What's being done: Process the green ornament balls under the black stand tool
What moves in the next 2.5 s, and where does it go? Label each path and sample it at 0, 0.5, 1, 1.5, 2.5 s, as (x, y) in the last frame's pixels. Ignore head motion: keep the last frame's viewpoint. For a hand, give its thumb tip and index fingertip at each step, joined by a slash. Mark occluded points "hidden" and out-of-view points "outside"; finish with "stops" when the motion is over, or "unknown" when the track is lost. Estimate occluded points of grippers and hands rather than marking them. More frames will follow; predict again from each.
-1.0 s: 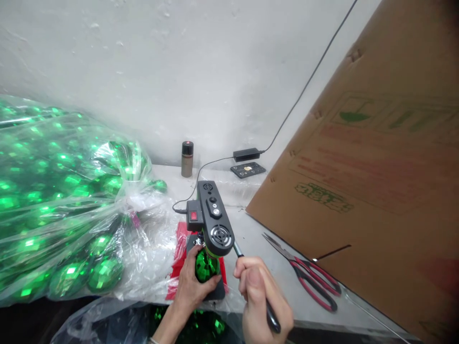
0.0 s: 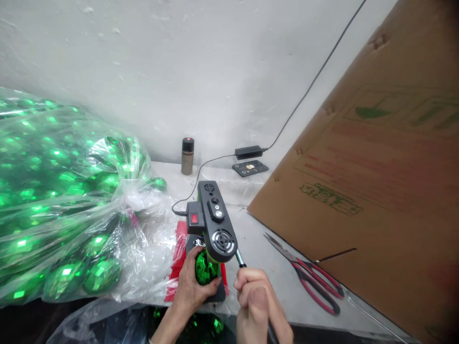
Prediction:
black-handled press lever: (257, 302) (256, 301) (256, 301) (255, 300) (248, 298)
right hand: (254, 282)/(238, 309) (255, 285)/(236, 310) (253, 285)/(236, 309) (252, 287)/(236, 310) (249, 294)/(231, 313)

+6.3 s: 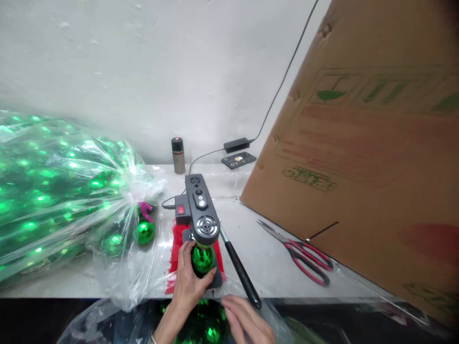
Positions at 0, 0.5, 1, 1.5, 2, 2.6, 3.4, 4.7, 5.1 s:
green faceted ornament ball: (146, 232) (146, 232) (146, 232) (146, 232) (146, 232) (146, 232) (146, 232) (149, 225) (182, 249)
black-handled press lever: (242, 272) (240, 271) (237, 276) (239, 279) (239, 279) (236, 280) (234, 279) (238, 275) (242, 267)
left hand: (206, 265)/(191, 243) (209, 267)/(194, 243) (211, 270)/(196, 244) (211, 270)/(198, 244) (212, 270)/(198, 244) (211, 269)/(199, 244) (210, 266)/(199, 243) (157, 223)/(144, 218) (179, 244)/(178, 239)

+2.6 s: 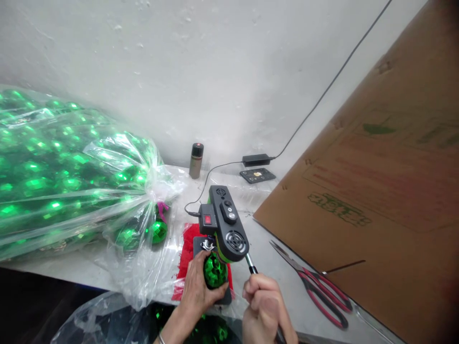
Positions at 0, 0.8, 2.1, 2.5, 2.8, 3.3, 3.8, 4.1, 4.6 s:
green faceted ornament ball: (157, 232) (157, 232) (163, 225) (195, 256) (206, 265) (213, 269) stops
black-handled press lever: (266, 305) (258, 302) (268, 299) (279, 293) (280, 295) (275, 301) (268, 303) stops
left hand: (218, 282)/(209, 253) (218, 279)/(209, 252) (170, 223)/(157, 215) (192, 250)/(189, 244) (209, 272)/(195, 248) (217, 281)/(203, 251) stops
right hand: (267, 292)/(249, 314) (258, 298)/(239, 314) (264, 284)/(252, 311) (271, 270)/(257, 301) (271, 271)/(258, 298) (265, 281)/(252, 305) (265, 292)/(250, 312) (271, 292)/(250, 314) (272, 291)/(249, 315)

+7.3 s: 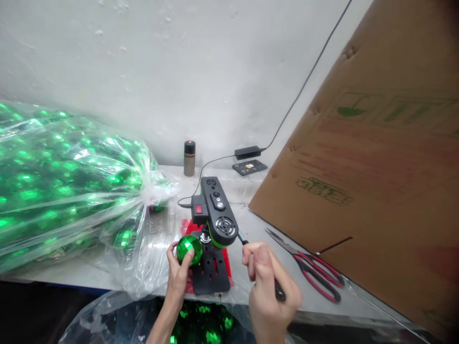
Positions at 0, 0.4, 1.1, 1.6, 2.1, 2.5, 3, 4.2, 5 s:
green faceted ornament ball: (187, 250) (206, 258) (207, 259) (204, 259) (213, 263) stops
black-handled press lever: (265, 270) (263, 273) (264, 275) (264, 274) (266, 277) (263, 278) (259, 283) stops
right hand: (259, 247)/(248, 280) (256, 254)/(246, 279) (255, 256)/(245, 279) (253, 255)/(243, 278) (253, 258)/(246, 282) (255, 262)/(245, 288) (256, 271)/(242, 294) stops

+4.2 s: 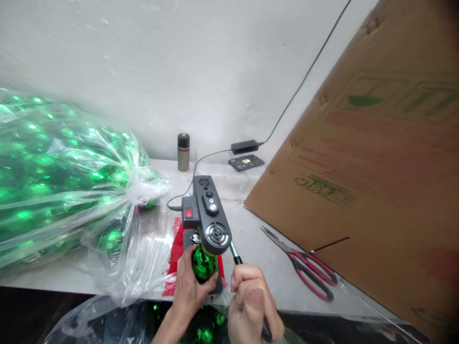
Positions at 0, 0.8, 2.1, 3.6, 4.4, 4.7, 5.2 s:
green faceted ornament ball: hidden hidden hidden (161, 229) (194, 255) (195, 254) (185, 249)
black-handled press lever: (251, 295) (250, 295) (241, 288) (250, 288) (258, 286) stops
left hand: (208, 269)/(194, 246) (208, 269)/(195, 246) (208, 262)/(194, 243) (166, 225)/(156, 217) (197, 262)/(185, 241) (200, 260)/(186, 239) (182, 243)/(180, 237)
right hand: (247, 283)/(233, 307) (249, 284)/(234, 306) (240, 286)/(223, 299) (246, 271)/(234, 299) (249, 264)/(236, 293) (250, 259)/(240, 293) (252, 258)/(240, 294)

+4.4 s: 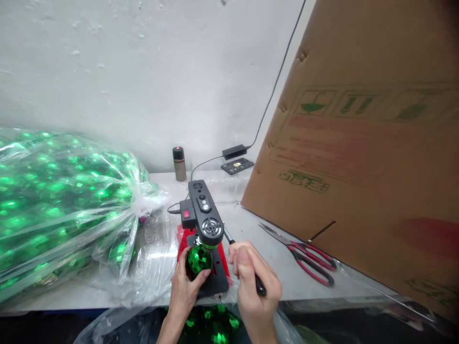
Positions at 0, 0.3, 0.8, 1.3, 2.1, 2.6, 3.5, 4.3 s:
green faceted ornament ball: (199, 260) (200, 259) (190, 256) (200, 261) (208, 263) (208, 265) (210, 264) (211, 262)
black-handled press lever: (247, 267) (247, 262) (246, 263) (246, 265) (245, 277) (246, 278) (247, 280) (242, 282)
left hand: (202, 266)/(189, 248) (205, 263)/(190, 246) (186, 249)/(185, 245) (202, 261)/(190, 247) (213, 268)/(198, 248) stops
right hand: (239, 250)/(231, 277) (239, 245)/(234, 276) (239, 244)/(234, 276) (240, 245)/(235, 276) (240, 268)/(232, 289) (242, 270)/(232, 292) (244, 271)/(233, 291) (245, 276)/(230, 297)

